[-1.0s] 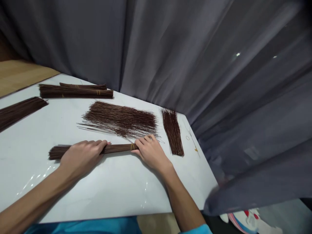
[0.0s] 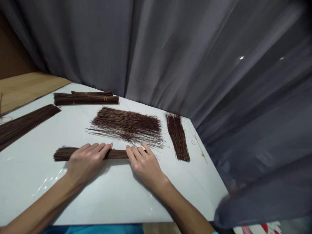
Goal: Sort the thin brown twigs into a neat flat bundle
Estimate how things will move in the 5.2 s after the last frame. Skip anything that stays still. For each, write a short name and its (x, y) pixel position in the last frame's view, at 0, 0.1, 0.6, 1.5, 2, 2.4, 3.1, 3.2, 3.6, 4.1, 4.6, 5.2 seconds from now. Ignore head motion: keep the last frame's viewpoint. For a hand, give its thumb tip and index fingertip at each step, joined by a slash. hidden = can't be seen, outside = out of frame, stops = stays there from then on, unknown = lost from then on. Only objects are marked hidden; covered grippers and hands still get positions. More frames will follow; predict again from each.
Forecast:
bundle of thin brown twigs: (103, 154) (104, 153) (105, 152) (110, 155) (110, 155) (109, 155) (114, 156) (115, 156) (111, 156) stops
yellow rubber band: hidden hidden (138, 149) (144, 155) (145, 155) (145, 155) (146, 155) (146, 155) (145, 153) (146, 155) stops
left hand: (108, 148)/(108, 148) (108, 146)/(106, 148) (105, 146)/(104, 146) (105, 153)/(108, 153) (105, 154)/(110, 153) (106, 154)/(110, 153) (106, 156)/(112, 154) (107, 155)/(111, 154) (107, 156)/(111, 154) (105, 157)/(112, 153) (106, 157)/(112, 155) (104, 158)/(112, 153)
right hand: (130, 158)/(127, 146) (135, 154)/(131, 147) (143, 152)/(139, 146) (141, 157)/(142, 156) (139, 160)/(138, 149) (139, 158)/(139, 155) (144, 158)/(141, 158) unknown

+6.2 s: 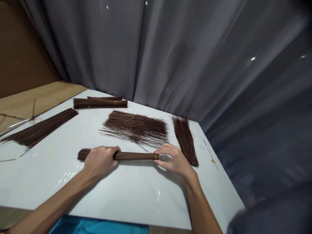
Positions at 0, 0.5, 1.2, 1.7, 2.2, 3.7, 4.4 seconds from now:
yellow rubber band: (156, 157) (156, 156) (156, 156) (157, 157) (157, 155) (158, 153) (160, 152)
right hand: (156, 159)/(154, 154) (152, 159)/(151, 153) (154, 162)/(153, 154) (155, 162)/(155, 155) (153, 164)/(151, 152) (159, 154)/(159, 150) (164, 151)/(162, 153)

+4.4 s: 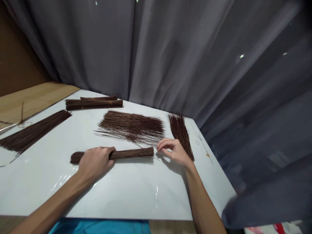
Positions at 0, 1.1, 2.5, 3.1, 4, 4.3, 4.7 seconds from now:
yellow rubber band: (157, 150) (193, 148) stops
right hand: (160, 148)/(158, 150) (163, 154)/(162, 153) (203, 142)/(203, 142) (203, 147)/(204, 148) (207, 145)/(206, 144) (206, 138)/(205, 138) (136, 156)/(135, 138)

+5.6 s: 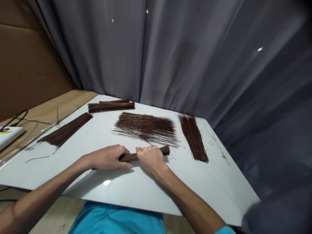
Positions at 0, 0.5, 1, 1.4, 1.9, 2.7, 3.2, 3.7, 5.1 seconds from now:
left hand: (131, 165)/(121, 162) (128, 154)/(118, 165) (126, 152)/(124, 155) (127, 156)/(123, 158) (126, 156)/(123, 160) (127, 154)/(124, 156) (124, 153)/(125, 154) (122, 153)/(123, 155) (130, 151)/(129, 152)
right hand: (139, 150)/(140, 153) (140, 154)/(139, 155) (136, 159)/(139, 158) (122, 164)/(135, 163) (131, 165)/(136, 159) (141, 151)/(141, 154) (145, 150)/(144, 154) (146, 148)/(144, 153) (145, 148)/(143, 152)

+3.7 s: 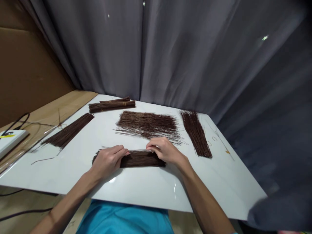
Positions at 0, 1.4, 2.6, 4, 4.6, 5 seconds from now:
bundle of thin brown twigs: (129, 158) (130, 160) (130, 161) (136, 150) (136, 150) (139, 144)
left hand: (124, 152)/(126, 155) (132, 150)/(131, 152) (122, 152)/(121, 155) (128, 152)/(129, 143) (136, 153)/(139, 146) (140, 147)/(143, 142)
right hand: (148, 147)/(147, 151) (147, 147)/(145, 151) (144, 151)/(145, 154) (131, 153)/(133, 144) (136, 139)/(140, 138) (139, 147)/(138, 139)

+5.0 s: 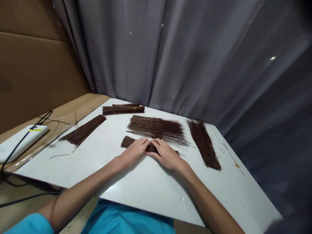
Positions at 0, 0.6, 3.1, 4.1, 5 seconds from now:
single thin twig: hidden hidden hidden (162, 177) (156, 182)
left hand: (150, 151)/(153, 146) (100, 131)/(99, 126) (93, 121)/(90, 123) (140, 135)/(136, 139) (142, 143)/(144, 143)
right hand: (149, 151)/(149, 143) (151, 152)/(149, 146) (152, 149)/(149, 149) (151, 146)/(149, 148) (145, 151)/(142, 146)

